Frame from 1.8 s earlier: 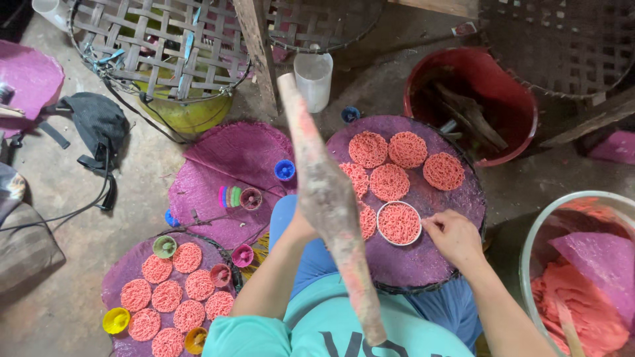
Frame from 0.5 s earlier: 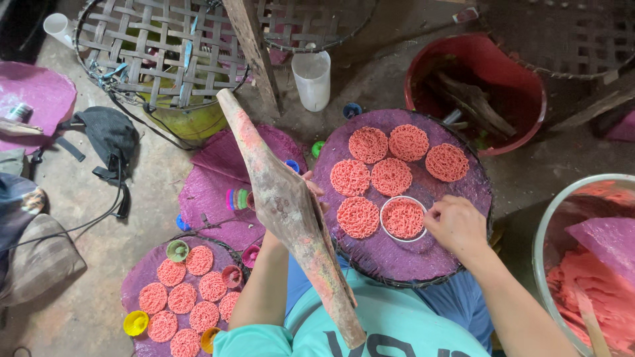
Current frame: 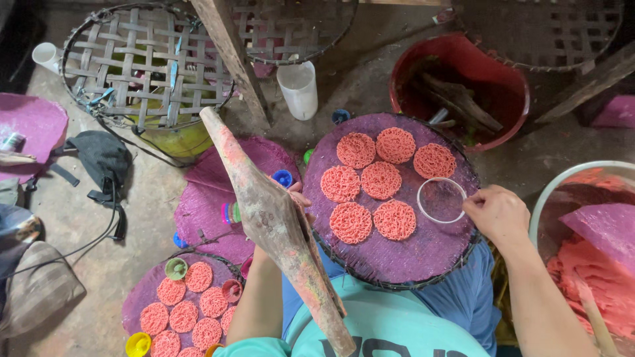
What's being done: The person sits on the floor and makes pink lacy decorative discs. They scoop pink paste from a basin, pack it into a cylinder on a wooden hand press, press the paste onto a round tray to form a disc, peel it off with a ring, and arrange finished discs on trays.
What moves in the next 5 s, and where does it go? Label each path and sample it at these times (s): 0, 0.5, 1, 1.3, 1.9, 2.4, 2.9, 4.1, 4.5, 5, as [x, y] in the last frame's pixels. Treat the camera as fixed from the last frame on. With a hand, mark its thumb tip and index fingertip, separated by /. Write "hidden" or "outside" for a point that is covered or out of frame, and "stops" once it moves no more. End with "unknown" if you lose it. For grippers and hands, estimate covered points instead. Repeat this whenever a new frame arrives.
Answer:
wooden press handle with plunger: [270, 220] [270, 221] [322, 210] [556, 146] outside [583, 214] [566, 229] [530, 275] [495, 234] [481, 227]
wooden press handle with cylinder: [306, 238] [306, 237] [412, 206] [516, 175] [456, 207] [450, 189] [486, 180] [530, 225] [519, 234] [494, 189]
wooden spatula: [593, 312] [593, 312] [593, 312] [593, 312] [593, 312] [605, 309] outside [634, 283] outside outside
left hand: [283, 207]/[295, 184] [283, 210]/[293, 191] [341, 224]/[335, 196] [490, 196]/[481, 183] [457, 223]/[491, 192] [506, 221]/[510, 169] [519, 213]/[515, 182] [543, 243]/[552, 212] [522, 242]/[528, 203] [507, 202]/[500, 170]
right hand: [465, 203]/[469, 202] [454, 198]/[460, 198] [466, 192]/[476, 183] [530, 180]/[563, 150] outside [586, 267]/[629, 259] outside outside outside outside

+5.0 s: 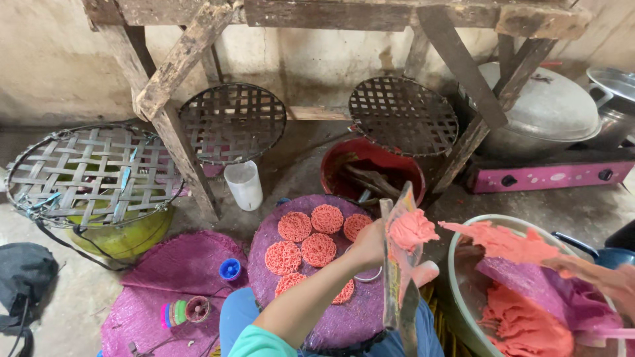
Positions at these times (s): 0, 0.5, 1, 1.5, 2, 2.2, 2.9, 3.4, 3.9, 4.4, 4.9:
wooden press handle with plunger: [402, 278] [405, 280] [405, 276] [406, 271] [443, 286] [420, 273] [420, 287] [392, 265] [406, 286] [398, 231] [377, 247]
wooden press handle with cylinder: [403, 243] [420, 266] [422, 265] [424, 268] [417, 242] [395, 234] [403, 239] [355, 215] [344, 227] [345, 254] [354, 260]
wooden spatula: [536, 253] [526, 290] [526, 276] [543, 275] [467, 243] [448, 270] [473, 251] [514, 280] hidden hidden hidden
left hand: [413, 252]/[404, 228] [425, 266]/[419, 243] [427, 271]/[425, 239] [431, 273]/[424, 245] [422, 239]/[413, 212] [406, 227]/[399, 206] [402, 235]/[394, 213] [374, 216]/[377, 204] [367, 230]/[374, 226] [355, 276]/[357, 253] [359, 276]/[362, 247]
right hand: [568, 294]/[549, 260] [518, 291]/[498, 265] [581, 302]/[563, 276] [501, 286]/[478, 255] [493, 271]/[498, 256] [472, 291]/[473, 277] [476, 271]/[491, 262] [479, 296]/[490, 276] [423, 282]/[412, 262] [401, 304]/[418, 235] [392, 313]/[397, 251]

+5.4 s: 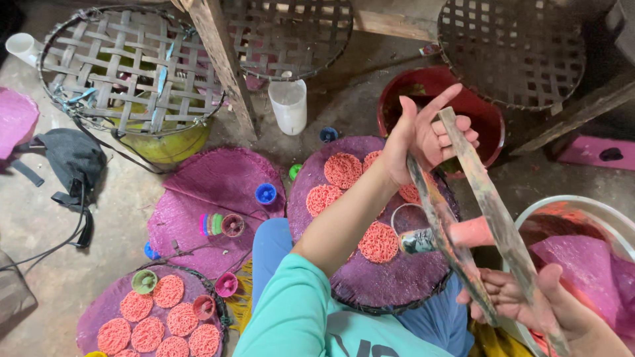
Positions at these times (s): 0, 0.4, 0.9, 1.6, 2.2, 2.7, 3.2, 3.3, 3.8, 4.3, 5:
wooden press handle with plunger: [501, 226] [474, 227] [457, 200] [447, 219] [423, 190] [262, 238] [270, 249] [273, 247] [324, 242] [468, 268] [437, 257]
wooden press handle with cylinder: [444, 236] [440, 227] [429, 207] [418, 210] [395, 184] [300, 268] [307, 268] [309, 270] [374, 272] [440, 274] [411, 254]
white plastic ring: [410, 223] [410, 223] [410, 223] [410, 223] [410, 223] [412, 224] [425, 268] [422, 272] [414, 272] stops
left hand: [400, 100]/[457, 88] [381, 118]/[423, 114] [374, 98]/[408, 102] [370, 111]/[401, 119] [416, 207]/[407, 187] [303, 225]/[294, 200] [311, 233]/[300, 206] [312, 235]/[300, 207] [342, 249]/[340, 222] [391, 143]/[452, 151] [372, 149]/[408, 153]
right hand: [549, 265]/[469, 271] [500, 250]/[472, 267] [479, 233]/[469, 250] [465, 248]/[465, 265] [476, 237]/[438, 228] [429, 214]/[433, 213] [451, 267]/[454, 265] [448, 274]/[451, 272] [443, 289]/[438, 271] [518, 318]/[464, 313] [468, 293]/[460, 312]

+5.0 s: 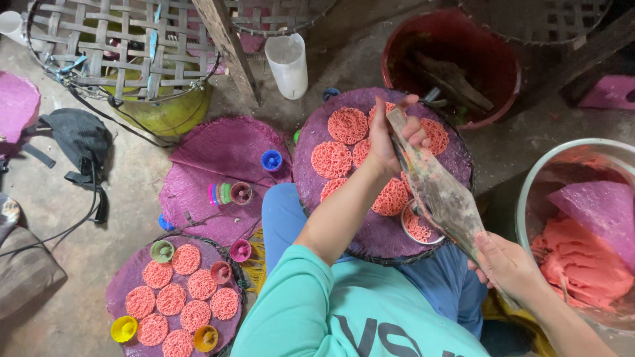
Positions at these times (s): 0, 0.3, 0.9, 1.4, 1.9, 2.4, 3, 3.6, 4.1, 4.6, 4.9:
wooden press handle with plunger: [449, 203] [469, 207] [475, 212] [483, 206] [455, 187] [545, 305] [620, 251] [531, 216] [527, 219] [514, 230] [515, 251]
wooden press handle with cylinder: [422, 203] [441, 199] [444, 202] [455, 193] [430, 179] [489, 247] [459, 183] [430, 155] [435, 159] [429, 163] [501, 200]
wooden spatula: [564, 283] [564, 283] [564, 283] [564, 283] [564, 283] [564, 283] [601, 296] outside [615, 319] [616, 314] outside
left hand: [377, 95]/[416, 96] [400, 96]/[439, 105] [437, 173]/[444, 191] [416, 237]/[417, 209] [444, 202]/[448, 184] [456, 259]/[461, 245] [488, 191]/[506, 143] [435, 201]/[452, 169] [443, 200]/[460, 170] [468, 173]/[467, 162] [514, 214]/[525, 192]
right hand: [482, 238]/[473, 259] [501, 246]/[496, 266] [504, 253]/[483, 262] [509, 255]/[485, 250] [475, 247]/[467, 231] [527, 322]/[560, 290] outside [624, 296]/[619, 298] [591, 316]/[590, 318] [621, 325]/[615, 319] outside

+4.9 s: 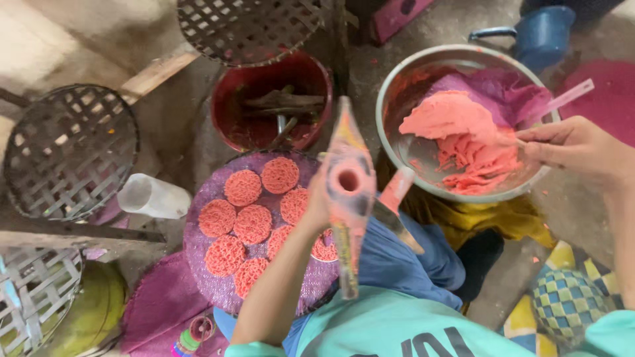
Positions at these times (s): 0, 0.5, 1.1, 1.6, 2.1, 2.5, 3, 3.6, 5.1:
wooden press handle with plunger: [389, 210] [396, 216] [385, 194] [372, 204] [373, 204] [378, 206] [366, 195] [381, 194] [342, 217]
wooden press handle with cylinder: [348, 183] [386, 178] [375, 171] [339, 162] [346, 167] [362, 175] [318, 157] [351, 158] [227, 188]
wooden spatula: [501, 137] [435, 150] [458, 133] [460, 92] [457, 108] [466, 117] [424, 99] [388, 142] [440, 151]
left hand: [365, 186]/[357, 164] [386, 184]/[379, 161] [379, 173]/[369, 149] [347, 168]/[334, 140] [351, 170]/[336, 146] [366, 182]/[356, 159] [339, 161]/[330, 134] [347, 156]/[334, 133] [271, 199]/[266, 181]
right hand: [519, 151]/[502, 141] [477, 151]/[445, 128] [511, 133]/[489, 118] [510, 118]/[463, 99] [519, 102]/[483, 93] [412, 171]/[420, 139] [451, 123]/[444, 99] [402, 155]/[415, 142] [424, 156]/[425, 131]

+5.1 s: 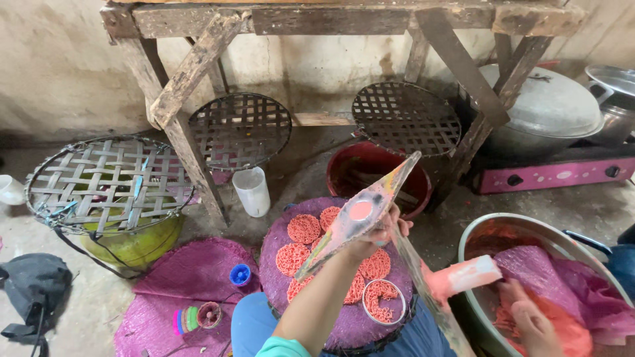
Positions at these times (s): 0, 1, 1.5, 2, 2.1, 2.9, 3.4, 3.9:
wooden press handle with plunger: [435, 286] [404, 275] [467, 290] [464, 288] [453, 289] [424, 301] [446, 308] [586, 299]
wooden press handle with cylinder: [360, 212] [375, 291] [391, 313] [427, 304] [420, 302] [399, 308] [421, 322] [553, 301]
wooden spatula: [516, 302] [536, 349] stops
left hand: [387, 239]/[388, 225] [379, 305]/[383, 282] [359, 264]/[386, 173] [389, 212]/[406, 194] [365, 199]/[393, 199] [344, 207]/[366, 210] [351, 211]/[389, 212] [368, 351]/[401, 292]
right hand: [502, 295]/[509, 276] [399, 341]/[421, 283] [504, 351]/[433, 319] [511, 342]/[467, 336] [498, 338]/[461, 335] [466, 356]/outside outside/[471, 356] [582, 297]/[549, 293]

